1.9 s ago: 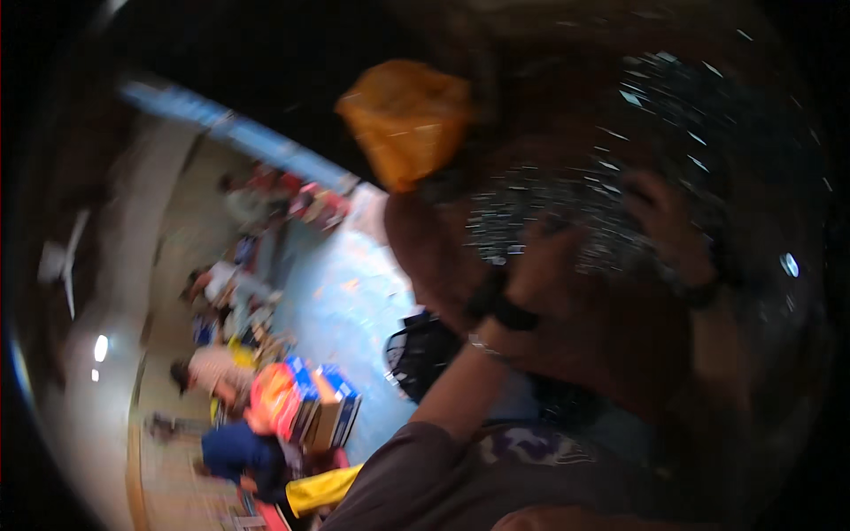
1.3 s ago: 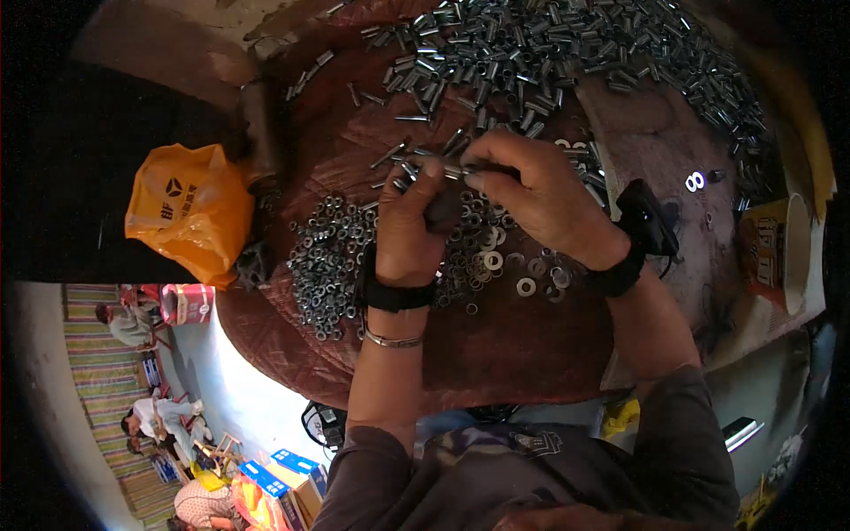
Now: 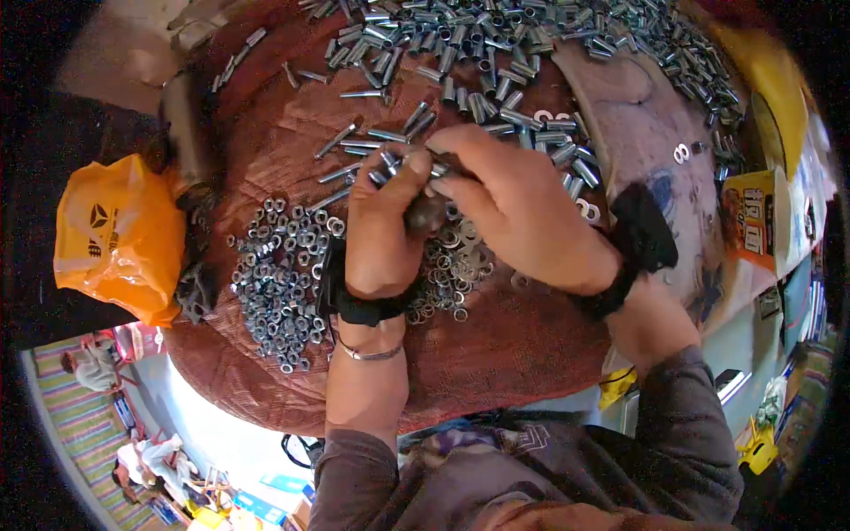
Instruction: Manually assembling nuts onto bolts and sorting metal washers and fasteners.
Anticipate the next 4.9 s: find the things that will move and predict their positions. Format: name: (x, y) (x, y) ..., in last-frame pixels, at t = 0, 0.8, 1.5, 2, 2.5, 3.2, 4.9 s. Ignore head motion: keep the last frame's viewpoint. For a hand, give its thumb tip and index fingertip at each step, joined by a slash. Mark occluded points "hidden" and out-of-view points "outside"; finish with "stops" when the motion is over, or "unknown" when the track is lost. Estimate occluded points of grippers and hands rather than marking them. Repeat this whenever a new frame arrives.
bunch of steel bolts with sleeves: (392, 167) (381, 174) (371, 180) (349, 177) (382, 168) (354, 165) (342, 167)
steel bolt with sleeve: (440, 166) (424, 174) hidden hidden hidden hidden hidden
left hand: (422, 154)/(420, 157) (447, 185)/(446, 150) (364, 146)/(384, 146) (354, 153)/(357, 144) (422, 149)/(420, 152) (397, 147)/(387, 147) (373, 150)/(370, 150)
right hand: (455, 184)/(441, 150) (416, 189)/(410, 143) (485, 140)/(489, 129) (486, 169)/(488, 152) (484, 128)/(492, 118) (465, 142)/(462, 137) (456, 166)/(469, 149)

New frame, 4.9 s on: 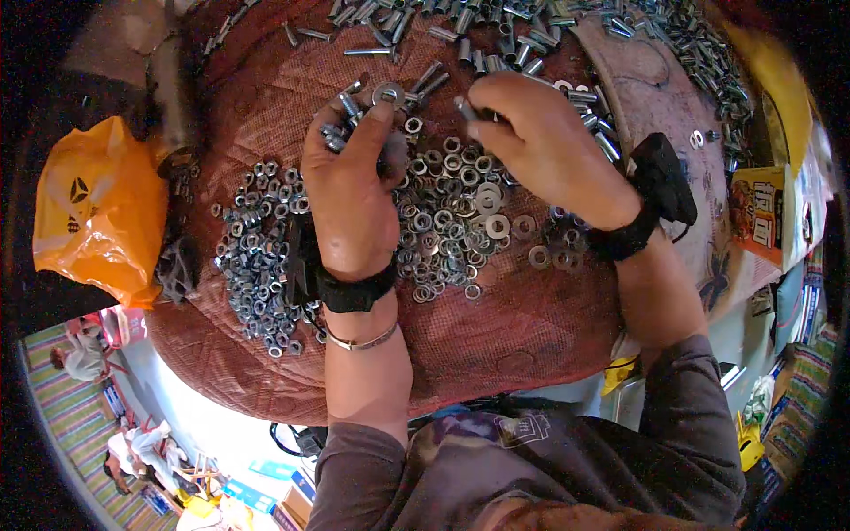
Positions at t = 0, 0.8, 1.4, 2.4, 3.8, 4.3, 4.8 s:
bunch of steel bolts with sleeves: (345, 122) (401, 131) (426, 140) (347, 118) (390, 122) (405, 121) (393, 120)
threaded steel bolt: (467, 112) (503, 66) (500, 63) (487, 77) (500, 62) (461, 86) (459, 91)
left hand: (382, 103)/(378, 104) (451, 124)/(437, 116) (462, 142)/(451, 127) (376, 104)/(375, 98) (436, 112)/(432, 104) (452, 119)/(442, 109) (435, 117)/(419, 101)
right hand: (474, 127)/(488, 110) (521, 93)/(526, 77) (520, 90)/(522, 86) (514, 98)/(520, 76) (519, 80)/(517, 66) (474, 114)/(474, 117) (475, 116)/(473, 111)

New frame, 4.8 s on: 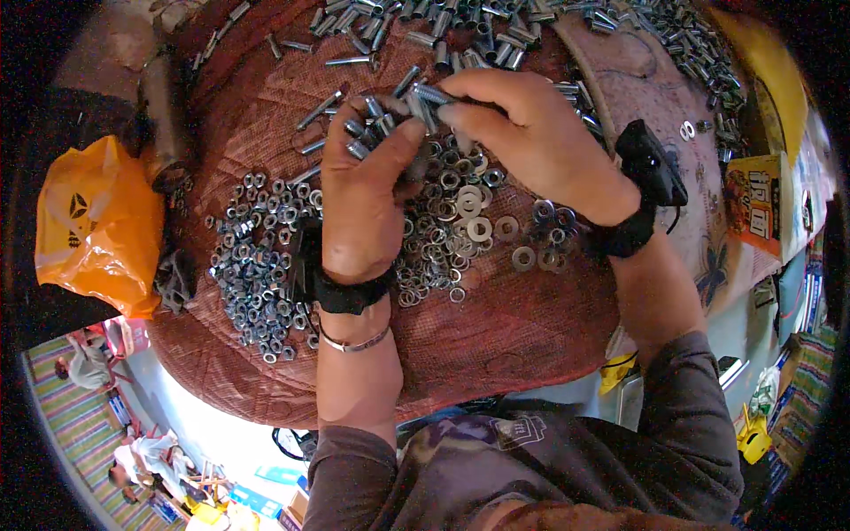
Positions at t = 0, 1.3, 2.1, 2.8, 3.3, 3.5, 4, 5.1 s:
bunch of steel bolts with sleeves: (371, 129) (359, 132) (375, 134) (365, 135) (400, 144) (376, 143) (341, 138) (369, 146)
threaded steel bolt: (434, 96) (446, 101) (457, 115) (455, 99) (457, 126) (455, 117) (416, 121) hidden
left hand: (411, 124)/(395, 108) (392, 116)/(392, 107) (421, 128)/(413, 111) (410, 130)/(397, 104) (437, 142)/(427, 126) (435, 134)/(415, 120) (387, 115)/(376, 108) (425, 142)/(419, 117)
right hand: (452, 120)/(450, 115) (482, 109)/(460, 93) (491, 111)/(472, 99) (491, 95)/(472, 77) (489, 117)/(472, 103) (488, 106)/(475, 100) (445, 115)/(451, 99) (379, 137)/(368, 97)

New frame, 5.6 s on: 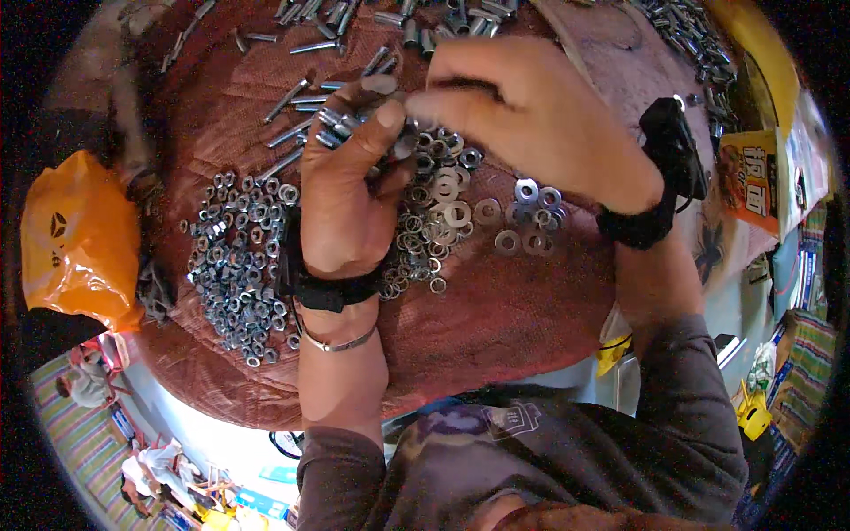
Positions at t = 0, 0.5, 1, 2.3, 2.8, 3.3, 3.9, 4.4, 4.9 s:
bunch of steel bolts with sleeves: (340, 129) (321, 126) (328, 124) (328, 122) (298, 124) (302, 123) (308, 121) (326, 120) (379, 117)
steel sleeve tube: hidden hidden hidden (423, 64) (352, 85) (355, 83) (364, 86) (368, 103) hidden
threaded steel bolt: hidden hidden hidden hidden hidden (430, 66) (399, 82) (398, 108) hidden
left hand: (397, 108)/(382, 89) (339, 98)/(355, 89) (355, 99)/(366, 97) (365, 95)/(360, 104) (333, 97)/(323, 99) (341, 96)/(328, 91) (344, 100)/(336, 99) (370, 101)/(362, 102) (426, 110)/(417, 97)
right hand: (432, 102)/(441, 85) (399, 130)/(414, 130) (389, 122)/(421, 116) (445, 57)/(435, 47) (412, 62)/(392, 52) (435, 82)/(428, 58) (421, 90)/(416, 76) (403, 87)/(405, 85) (390, 64)/(371, 77)

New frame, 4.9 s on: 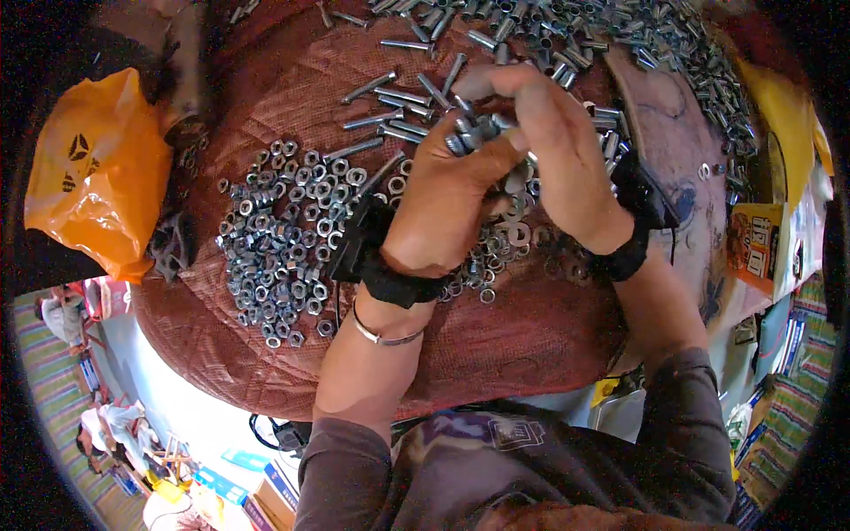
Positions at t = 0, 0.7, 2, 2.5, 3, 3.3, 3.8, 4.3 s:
bunch of steel bolts with sleeves: (474, 130) (319, 118) (446, 120) (433, 115) (443, 115) (407, 97) (403, 98) (429, 101)
threaded steel bolt: hidden hidden (507, 111) (492, 102) (501, 107) (541, 100) hidden hidden
steel sleeve tube: hidden hidden hidden hidden hidden (487, 120) (489, 98) (480, 102)
left hand: (523, 136)/(509, 122) (359, 79)/(360, 94) (495, 136)/(481, 124) (481, 126)/(471, 122) (486, 123)/(471, 112) (450, 103)/(433, 92) (444, 105)/(431, 100) (477, 117)/(458, 106)
right hand: (518, 90)/(483, 93) (435, 157)/(420, 136) (537, 75)/(536, 79) (532, 105)/(541, 89) (508, 101)/(503, 89) (539, 74)/(528, 69) (506, 114)/(504, 100) (502, 113)/(498, 131)

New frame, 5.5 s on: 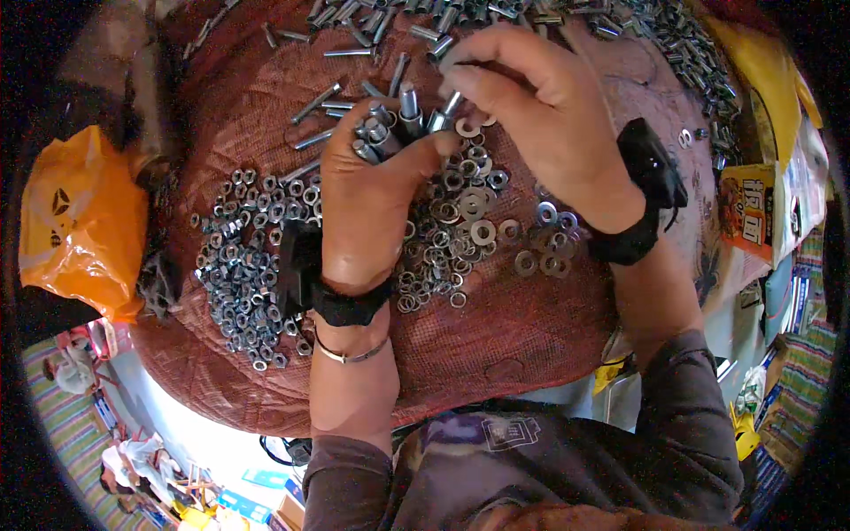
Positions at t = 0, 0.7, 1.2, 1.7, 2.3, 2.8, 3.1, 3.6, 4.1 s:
bunch of steel bolts with sleeves: (385, 127) (332, 126) (348, 98) (388, 121) (455, 358) (464, 402) (463, 401) (456, 383) (445, 373)
threaded steel bolt: (452, 105) (421, 120) hidden hidden hidden hidden hidden hidden hidden
steel sleeve tube: (438, 123) (390, 112) hidden hidden hidden hidden hidden hidden hidden
flat steel washer: hidden hidden hidden hidden hidden (562, 308) (562, 308) (562, 308) (536, 328)
left hand: (452, 137)/(432, 113) (393, 116)/(372, 107) (404, 89)/(405, 91) (422, 118)/(437, 108) (492, 369)/(484, 355) (493, 404)/(482, 394) (489, 403)/(483, 387) (479, 389)/(473, 375) (476, 382)/(460, 363)
right hand: (458, 74)/(448, 63) (437, 131)/(447, 136) (463, 126)/(471, 137) (515, 204)/(544, 188) (493, 384)/(488, 309) (489, 423)/(496, 382) (487, 422)/(487, 385) (565, 259)/(580, 227) (534, 284)/(547, 265)

